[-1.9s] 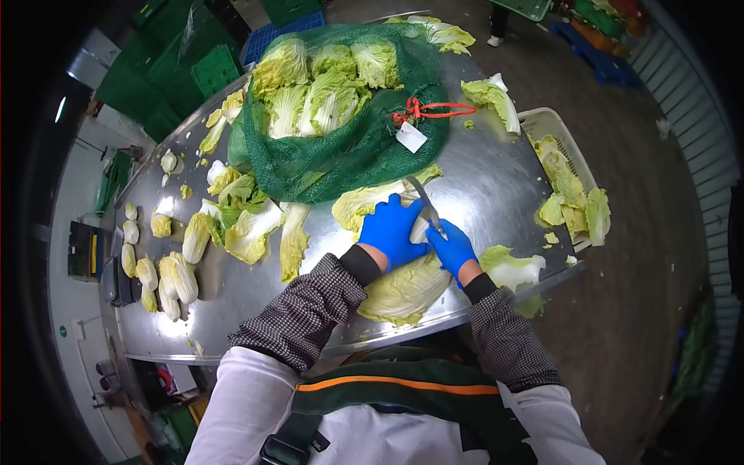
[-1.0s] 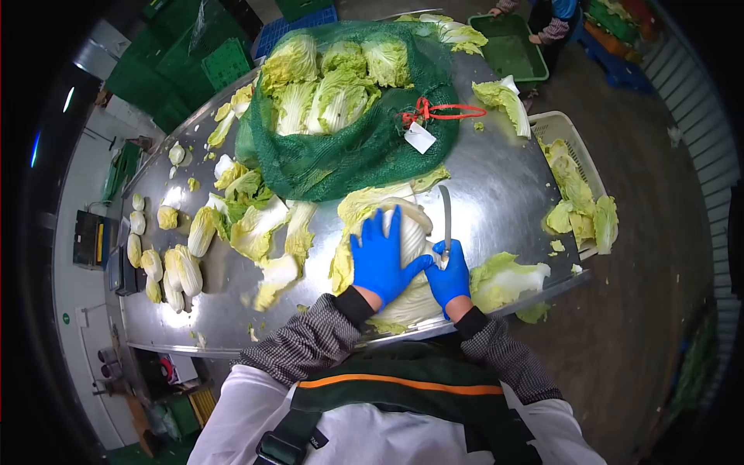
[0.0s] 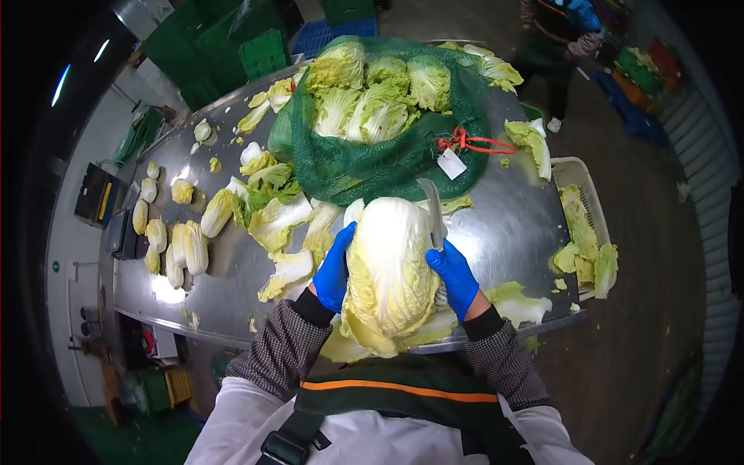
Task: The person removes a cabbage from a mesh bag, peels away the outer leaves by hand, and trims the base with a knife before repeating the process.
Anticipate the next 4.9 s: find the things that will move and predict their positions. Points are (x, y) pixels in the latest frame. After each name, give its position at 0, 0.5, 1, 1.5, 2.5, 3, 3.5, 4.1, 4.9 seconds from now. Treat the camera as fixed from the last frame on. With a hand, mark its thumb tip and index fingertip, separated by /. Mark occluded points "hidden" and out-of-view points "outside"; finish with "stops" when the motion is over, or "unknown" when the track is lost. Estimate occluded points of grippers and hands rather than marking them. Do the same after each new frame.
knife with curved blade: (436, 221) (454, 217) (448, 231) (432, 234) (431, 232) (404, 239) (484, 210) (456, 211) (429, 217)
pale yellow napa cabbage: (391, 267) (402, 258) (357, 259) (386, 261) (378, 267) (385, 275) (449, 263) (427, 255) (413, 257)
left hand: (351, 228)/(383, 225) (380, 250)/(356, 200) (313, 229)/(363, 221) (375, 269)/(360, 221) (352, 288)/(352, 223) (359, 254)/(361, 229) (350, 246)/(322, 204) (375, 262)/(362, 242) (325, 254)/(330, 235)
right hand: (426, 251)/(422, 234) (440, 247)/(430, 234) (430, 263)/(455, 231) (418, 280)/(434, 238) (411, 281)/(434, 226) (393, 282)/(412, 237) (484, 245)/(457, 238) (457, 248)/(436, 240) (424, 239)/(412, 239)

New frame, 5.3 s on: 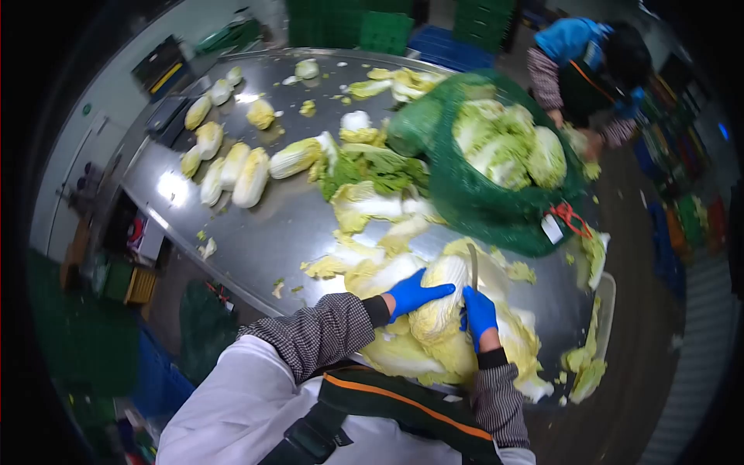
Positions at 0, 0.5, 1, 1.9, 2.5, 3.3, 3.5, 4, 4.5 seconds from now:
knife with curved blade: (473, 274) (399, 258) (377, 291) (485, 196) (533, 149) (536, 298) (526, 311) (508, 300) (527, 299)
pale yellow napa cabbage: (439, 300) (292, 179) (210, 149) stops
light green napa cabbage: (506, 160) (506, 160) (506, 160) (506, 160) (497, 170) (506, 288) (506, 296) (509, 298) (497, 300)
pile of pale yellow cabbage leaves: (448, 331) (448, 331) (475, 311) (587, 348) stops
left hand: (451, 290)/(440, 273) (253, 167)/(275, 157) (349, 155)/(351, 145) (476, 167)/(466, 168) (469, 199)/(459, 173) (505, 317)/(511, 254) (503, 323)/(507, 263) (501, 325)/(509, 267) (494, 294)/(498, 259)
right hand: (465, 290)/(461, 301) (394, 286)/(404, 270) (387, 318)/(392, 284) (562, 209)/(563, 203) (525, 157)/(521, 162) (527, 317)/(525, 309) (521, 332)/(521, 322) (513, 315)/(508, 316) (528, 315)/(529, 315)

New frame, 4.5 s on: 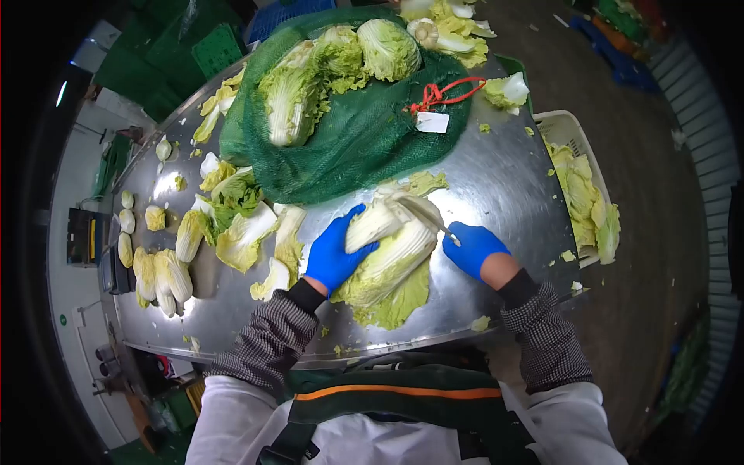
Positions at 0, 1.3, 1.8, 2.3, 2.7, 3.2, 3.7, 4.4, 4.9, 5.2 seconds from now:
knife with curved blade: (432, 221) (421, 213) (434, 217) (418, 223) (433, 236) (411, 235) (391, 234) (426, 212) (395, 234) (410, 234)
light green napa cabbage: (386, 250) (388, 260) (403, 258) (384, 255) (399, 272) (385, 266) (371, 271) (365, 281) (356, 292) (353, 289)
left hand: (377, 247)/(360, 206) (374, 260)/(352, 225) (401, 248)/(375, 212) (389, 248)/(363, 214) (400, 254)/(361, 211) (385, 255)/(353, 221) (357, 253)/(340, 231) (353, 276)/(358, 246) (320, 277)/(349, 259) (299, 273)/(341, 256)
right hand: (441, 240)/(450, 234) (408, 241)/(426, 213) (434, 252)/(441, 228) (422, 257)/(427, 226) (439, 262)/(438, 230) (456, 254)/(460, 226) (384, 268)/(408, 237) (421, 244)/(419, 229) (397, 288)/(403, 248) (402, 283)/(421, 240)

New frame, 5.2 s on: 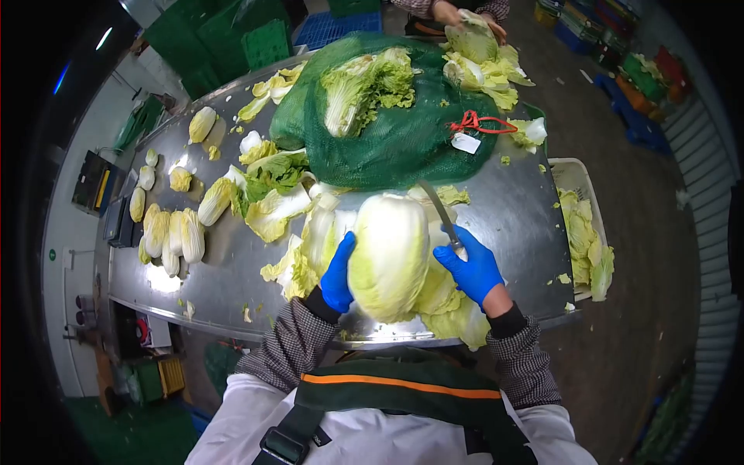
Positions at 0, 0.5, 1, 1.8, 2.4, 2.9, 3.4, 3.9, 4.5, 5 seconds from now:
knife with curved blade: (444, 220) (417, 215) (451, 206) (491, 208) (420, 225) (431, 220) (431, 216) (431, 216) (326, 243) (346, 261)
light green napa cabbage: (389, 256) (393, 253) (396, 267) (439, 262) (401, 265) (404, 272) (388, 254) (376, 265) (275, 277) (171, 287)
pile of light green cabbage leaves: (448, 296) (448, 296) (448, 296) (448, 296) (448, 296) (448, 296) (448, 296) (448, 296) (448, 296) (425, 245)
left hand: (347, 232)/(380, 231) (371, 236)/(390, 222) (366, 245)/(393, 244) (363, 191)/(389, 200) (381, 232)/(392, 217) (400, 249)/(400, 227) (366, 218)/(402, 220) (341, 240)/(380, 242) (231, 275)/(251, 259) (257, 199)/(257, 180)
right hand: (433, 256)/(450, 229) (413, 261)/(435, 229) (448, 253)/(447, 220) (476, 250)/(451, 236) (419, 267)/(436, 233) (428, 269)/(438, 237) (423, 259)/(416, 241) (438, 254)/(439, 225) (332, 273)/(339, 254) (364, 285)/(359, 257)

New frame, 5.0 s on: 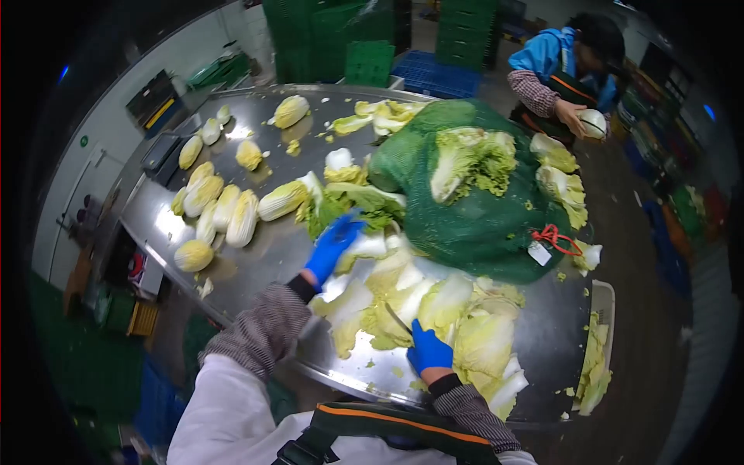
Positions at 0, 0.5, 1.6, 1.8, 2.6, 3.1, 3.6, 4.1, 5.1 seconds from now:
knife with curved blade: (402, 322) hidden (525, 239) (483, 316) (499, 347) (491, 318) (515, 330) (517, 343) (526, 329)
leafy green napa cabbage: (457, 163) (457, 163) (492, 201) (473, 290) (465, 327) (467, 325) (465, 336) (472, 343) (463, 342)
pile of light green cabbage leaves: (474, 331) (595, 336) (590, 350) stops
left hand: (354, 235)/(358, 214) (411, 219)/(395, 208) (480, 230)/(474, 212) (457, 326)/(452, 327) (456, 345)/(460, 300) (451, 341)/(456, 302) (423, 286)/(414, 275) (464, 324)/(466, 296) (457, 323)/(460, 321)
right hand: (412, 350)/(416, 323) (563, 329)/(582, 308) (504, 236)/(532, 205) (487, 325)/(501, 281) (502, 359)/(503, 354) (490, 337)/(490, 336) (492, 348)/(504, 346) (499, 356)/(509, 348) (511, 349)/(522, 333)

